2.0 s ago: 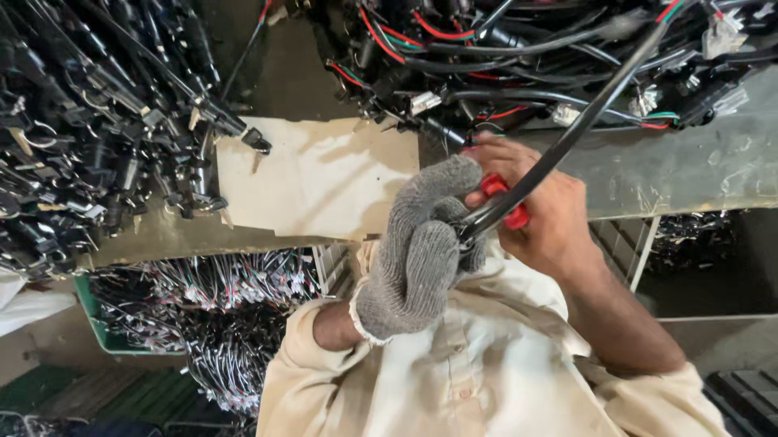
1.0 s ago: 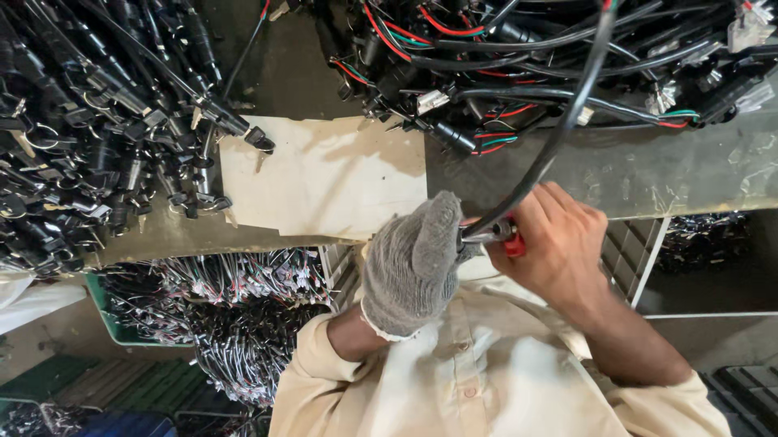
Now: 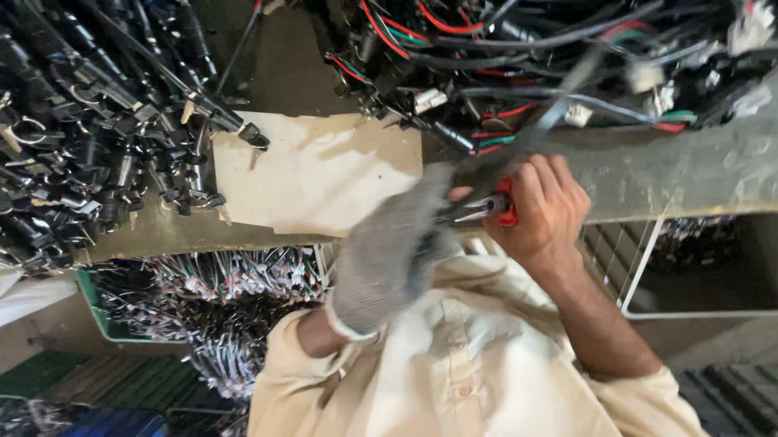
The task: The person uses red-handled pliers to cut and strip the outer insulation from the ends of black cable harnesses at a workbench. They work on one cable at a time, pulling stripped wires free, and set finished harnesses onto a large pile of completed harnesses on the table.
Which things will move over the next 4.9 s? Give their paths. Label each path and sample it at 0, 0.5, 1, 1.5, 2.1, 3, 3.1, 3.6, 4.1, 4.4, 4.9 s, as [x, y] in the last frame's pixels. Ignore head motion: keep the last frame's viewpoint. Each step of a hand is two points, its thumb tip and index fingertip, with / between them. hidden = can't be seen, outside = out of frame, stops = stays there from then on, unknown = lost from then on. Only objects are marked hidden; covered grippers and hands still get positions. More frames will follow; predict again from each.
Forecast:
red-handled pliers: [501, 205] [529, 177] stops
black key-switch cable harness: hidden [495, 34] [568, 15] [462, 120] [490, 263] [602, 322] [597, 322] [462, 201] [362, 203] [401, 118] [377, 186]
left hand: [410, 251]/[404, 199] [328, 147]/[279, 103] [408, 150]/[331, 73] [377, 188]/[388, 168] [479, 211]/[494, 182] [561, 335]/[573, 306] [555, 330]/[561, 310] [450, 212]/[450, 182] [470, 229]/[447, 179] [478, 228]/[470, 180] [481, 263]/[493, 229]
right hand: [477, 194]/[500, 175] [516, 44]/[524, 25] [683, 34]/[657, 39] outside [475, 320]/[471, 320] outside/[621, 313] outside/[668, 290] [466, 220]/[456, 176] [492, 215]/[479, 180] [487, 211]/[476, 184] [485, 249]/[448, 230]

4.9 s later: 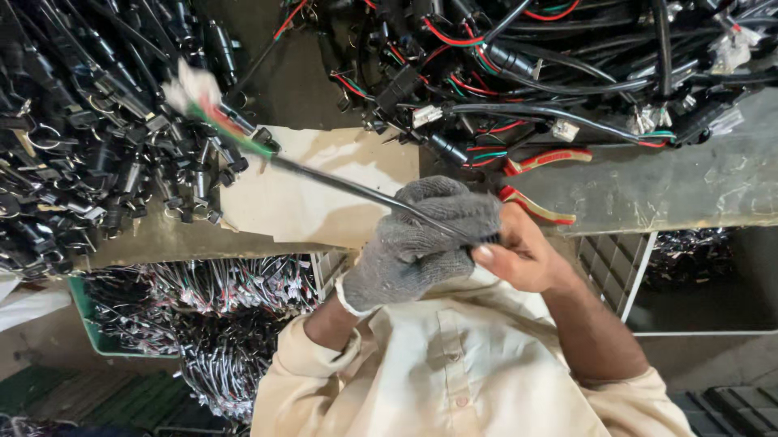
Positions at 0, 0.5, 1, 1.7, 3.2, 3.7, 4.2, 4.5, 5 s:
red-handled pliers: [518, 182] [518, 182] [514, 187] [511, 231] [486, 233] [477, 209] [489, 181] stops
black key-switch cable harness: [377, 198] [460, 124] [508, 140] [532, 167] [520, 154] [505, 150] hidden hidden hidden
black key-switch cable harness: hidden hidden hidden hidden hidden hidden hidden [558, 238] [554, 182]
left hand: [476, 273]/[488, 240] [490, 241]/[493, 207] [447, 230]/[457, 214] [442, 247]/[452, 192] [450, 243]/[443, 184] [419, 242]/[415, 197] [368, 182]/[320, 128] [456, 227]/[410, 161] [459, 240]/[468, 212]
right hand: [480, 261]/[444, 242] [511, 241]/[517, 191] [493, 208]/[529, 162] [497, 222]/[487, 195] [471, 241]/[491, 213] [472, 210]/[490, 190] [681, 22]/[700, 8] [627, 172]/[661, 140] [533, 247]/[503, 254]

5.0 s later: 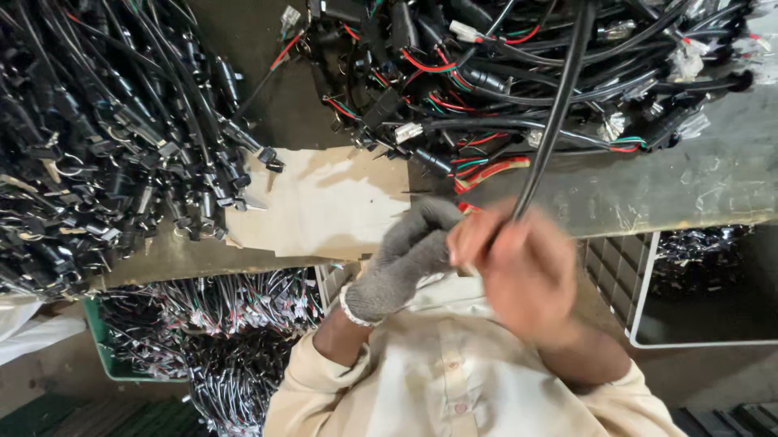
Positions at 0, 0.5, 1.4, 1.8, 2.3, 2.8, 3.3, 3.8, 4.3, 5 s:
red-handled pliers: [477, 185] [477, 185] [477, 185] [477, 185] [477, 185] [477, 185] [477, 185] [467, 207] [491, 227] [486, 232]
black key-switch cable harness: [529, 188] [414, 253] [555, 232] [351, 235] [350, 205] [375, 187] [375, 155] [407, 132] [528, 193] [500, 161]
left hand: [448, 248]/[457, 221] [378, 250]/[369, 193] [475, 284]/[503, 281] [442, 229]/[432, 211] [454, 247]/[443, 214] [460, 265]/[471, 223] [462, 261]/[463, 252] [431, 235]/[423, 204] [448, 253]/[461, 207] [455, 262]/[433, 201]
right hand: [505, 247]/[479, 255] [431, 281]/[435, 271] outside/[721, 107] [458, 240]/[468, 196] [464, 236]/[457, 206] [468, 254]/[443, 238] [470, 253]/[453, 220] [466, 229]/[490, 191] [467, 230]/[489, 215] [476, 238]/[488, 213]

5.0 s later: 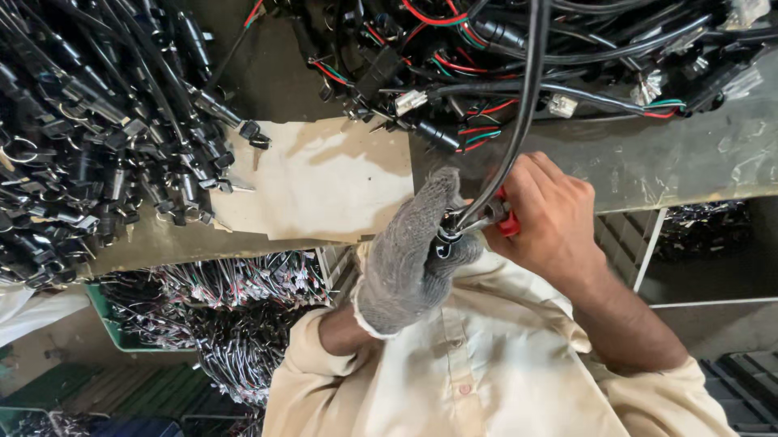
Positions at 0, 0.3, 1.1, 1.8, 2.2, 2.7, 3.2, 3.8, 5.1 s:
red-handled pliers: [501, 214] [506, 224] [508, 195] [511, 162] stops
black key-switch cable harness: [520, 131] [535, 143] [575, 187] [149, 92] hidden hidden hidden hidden hidden
black key-switch cable harness: hidden hidden hidden hidden hidden [625, 159] [605, 223] [389, 250] [356, 217]
left hand: [464, 246]/[440, 179] [452, 236]/[445, 189] [481, 281]/[487, 204] [254, 164]/[146, 143] [470, 195]/[463, 135] [565, 239]/[546, 185] [505, 191]/[486, 125] [384, 258]/[412, 243] [449, 219]/[430, 184]
right hand: [485, 214]/[500, 187] [495, 223]/[514, 204] [449, 212]/[486, 196] [539, 93]/[569, 36] unknown

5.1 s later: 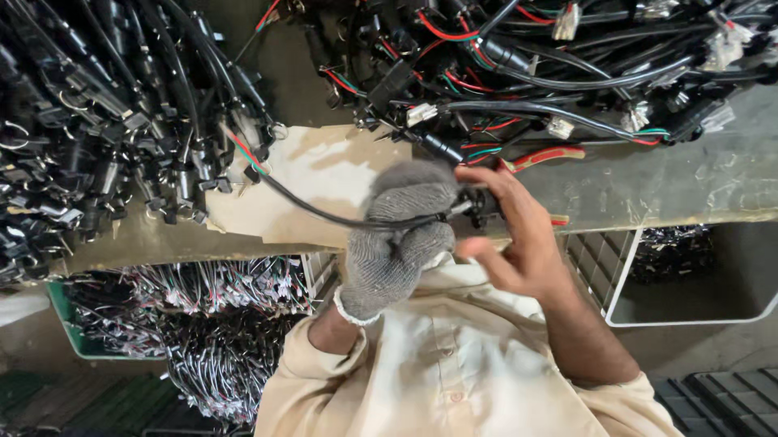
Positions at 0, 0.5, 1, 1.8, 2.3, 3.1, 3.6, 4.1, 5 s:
red-handled pliers: [523, 168] [523, 168] [523, 168] [523, 168] [523, 168] [523, 168] [523, 168] [523, 168] [504, 183]
black key-switch cable harness: [359, 223] [363, 198] [363, 162] [355, 155] [366, 158] [354, 173] [365, 168] [377, 167] [431, 137]
left hand: [450, 230]/[434, 195] [465, 237]/[446, 204] [457, 219]/[446, 182] [447, 218]/[446, 175] [450, 208]/[445, 180] [449, 223]/[440, 197] [445, 221]/[433, 189] [455, 254]/[471, 218] [425, 226]/[435, 197]
right hand: [465, 227]/[472, 180] [478, 224]/[473, 196] [464, 220]/[458, 185] [452, 224]/[451, 190] [459, 215]/[460, 177] [448, 224]/[458, 190] [454, 223]/[449, 197] [466, 249]/[448, 241] [474, 220]/[514, 172]

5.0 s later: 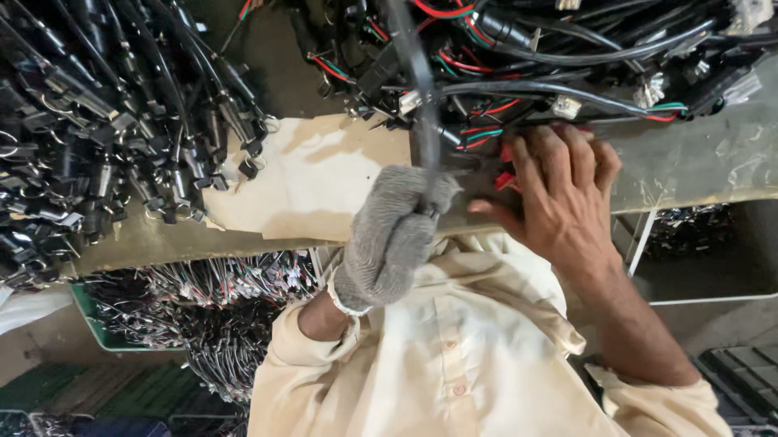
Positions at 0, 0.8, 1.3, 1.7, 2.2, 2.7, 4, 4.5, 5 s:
red-handled pliers: [508, 169] [511, 213] [496, 216] [499, 213] [498, 221] [497, 229] [492, 196] stops
black key-switch cable harness: [428, 121] [556, 172] [548, 154] [523, 138] [563, 203] [552, 165] hidden hidden hidden
black key-switch cable harness: [545, 87] [545, 87] [545, 87] [545, 87] [545, 87] [545, 87] [520, 96] [550, 110] [682, 228]
left hand: [425, 217]/[435, 186] [461, 269]/[465, 204] [463, 247]/[451, 185] [438, 235]/[446, 190] [478, 287]/[482, 208] [451, 253]/[459, 195] [408, 171]/[382, 120] [448, 189]/[425, 140] [606, 252]/[607, 180]
right hand: [479, 207]/[520, 155] [464, 199]/[515, 189] [477, 219]/[487, 196] [490, 218]/[512, 203] [466, 219]/[491, 202] [474, 232]/[499, 212] [472, 114]/[478, 82] [471, 120]/[471, 87] unknown

